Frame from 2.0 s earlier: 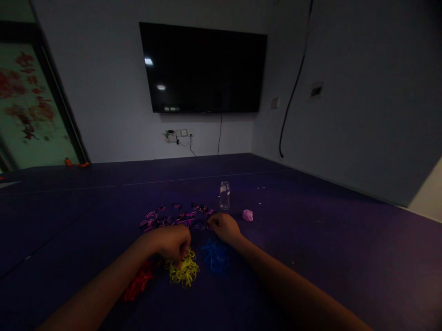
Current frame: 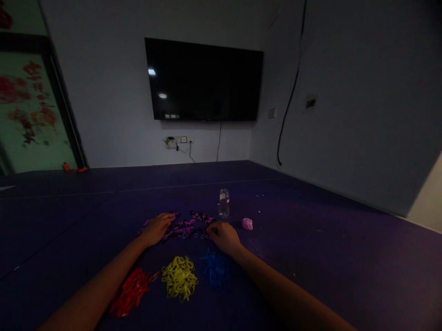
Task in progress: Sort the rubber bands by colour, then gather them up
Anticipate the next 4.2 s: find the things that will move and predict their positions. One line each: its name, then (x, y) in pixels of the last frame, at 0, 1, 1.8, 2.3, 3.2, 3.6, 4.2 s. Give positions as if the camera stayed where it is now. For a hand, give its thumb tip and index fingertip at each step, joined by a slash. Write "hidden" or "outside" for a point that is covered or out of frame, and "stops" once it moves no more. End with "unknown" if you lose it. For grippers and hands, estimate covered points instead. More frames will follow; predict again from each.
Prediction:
left hand: (169, 223)/(178, 220) (170, 221)/(174, 216) (171, 221)/(176, 224) (171, 222)/(176, 225) (185, 221)/(187, 223) (206, 255)/(214, 255) (165, 227)/(154, 250)
right hand: (210, 232)/(206, 234) (211, 233)/(206, 234) (211, 233)/(206, 233) (211, 232)/(206, 234) (210, 232)/(206, 234) (210, 231)/(206, 234) (215, 222)/(210, 226)

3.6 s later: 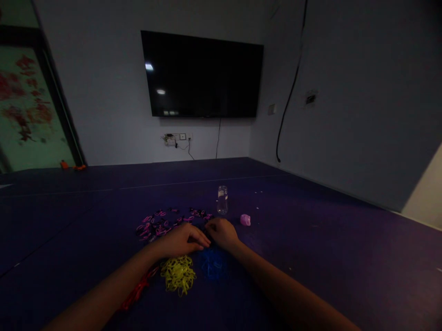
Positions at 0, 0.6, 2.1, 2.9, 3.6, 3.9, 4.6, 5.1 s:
left hand: (205, 250)/(212, 251) (163, 224)/(153, 246) outside outside outside outside outside outside
right hand: (209, 228)/(204, 230) (213, 218)/(209, 222) (212, 233)/(209, 234) (217, 229)/(215, 226) outside (168, 320)/outside unknown

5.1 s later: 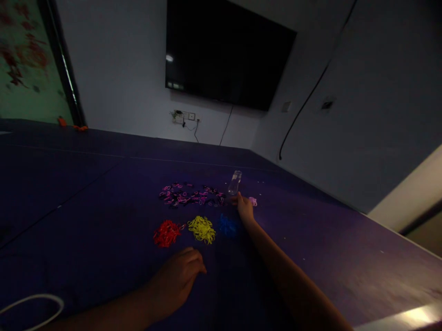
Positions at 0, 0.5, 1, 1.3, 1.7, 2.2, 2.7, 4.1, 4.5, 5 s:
left hand: (194, 270)/(209, 279) (196, 271)/(209, 279) (197, 271)/(210, 278) (199, 269)/(208, 274) (200, 266)/(208, 267) (196, 271)/(210, 271) (197, 268)/(209, 269) (203, 272)/(210, 279) stops
right hand: (240, 191)/(231, 200) (222, 196)/(217, 201) (220, 199)/(216, 201) (220, 199)/(215, 201) (222, 197)/(216, 195) (218, 202)/(214, 203) stops

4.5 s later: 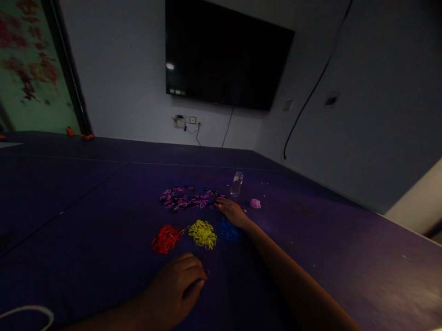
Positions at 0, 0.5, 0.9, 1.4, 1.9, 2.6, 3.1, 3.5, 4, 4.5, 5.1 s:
right hand: (218, 207)/(212, 206) (219, 205)/(213, 204) (220, 204)/(214, 203) (219, 206)/(213, 205) (218, 206)/(212, 206) (224, 200)/(216, 201) (220, 205)/(213, 207) (218, 206)/(212, 205) (219, 206)/(213, 205) (226, 199)/(217, 200) (219, 207)/(211, 205)

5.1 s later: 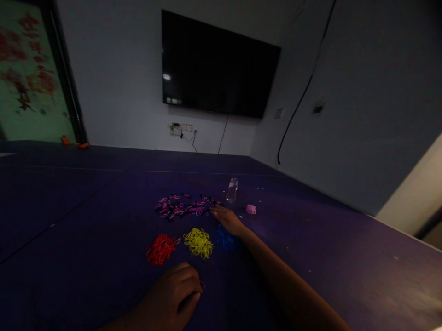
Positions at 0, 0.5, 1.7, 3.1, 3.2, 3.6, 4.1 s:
small bunch of black rubber bands: hidden hidden (201, 274) (202, 290) (202, 289) (202, 291) hidden
left hand: (198, 294)/(205, 303) (198, 294)/(206, 302) (193, 284)/(198, 296) (189, 284)/(198, 283) (189, 284)/(198, 286) (188, 283)/(195, 290) (190, 287)/(201, 292)
right hand: (215, 214)/(207, 213) (214, 214)/(206, 214) (206, 262)/(203, 288) (205, 277)/(200, 279) (204, 276)/(200, 279) (205, 288)/(202, 279) (204, 287)/(200, 282)

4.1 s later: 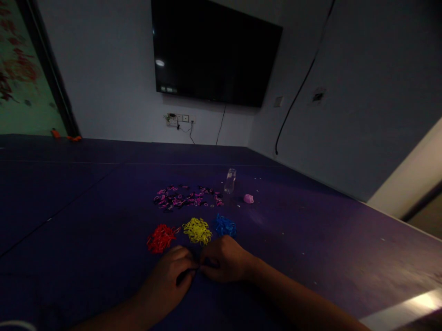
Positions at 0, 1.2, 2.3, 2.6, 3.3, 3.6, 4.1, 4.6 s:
pink rubber band: (199, 268) (195, 261) (194, 259) (194, 256) hidden hidden hidden hidden
left hand: (190, 272)/(201, 276) (195, 268)/(198, 267) (200, 273)/(200, 271) (195, 267)/(201, 270) (196, 285)/(205, 268) (195, 281)/(204, 271) (196, 282)/(213, 270) (197, 281)/(213, 279)
right hand: (204, 272)/(200, 268) (203, 260)/(194, 263) (197, 263)/(197, 262) (199, 258)/(199, 257) (221, 195)/(221, 198) (222, 198)/(218, 198) (226, 203)/(215, 197) (226, 202)/(217, 199)

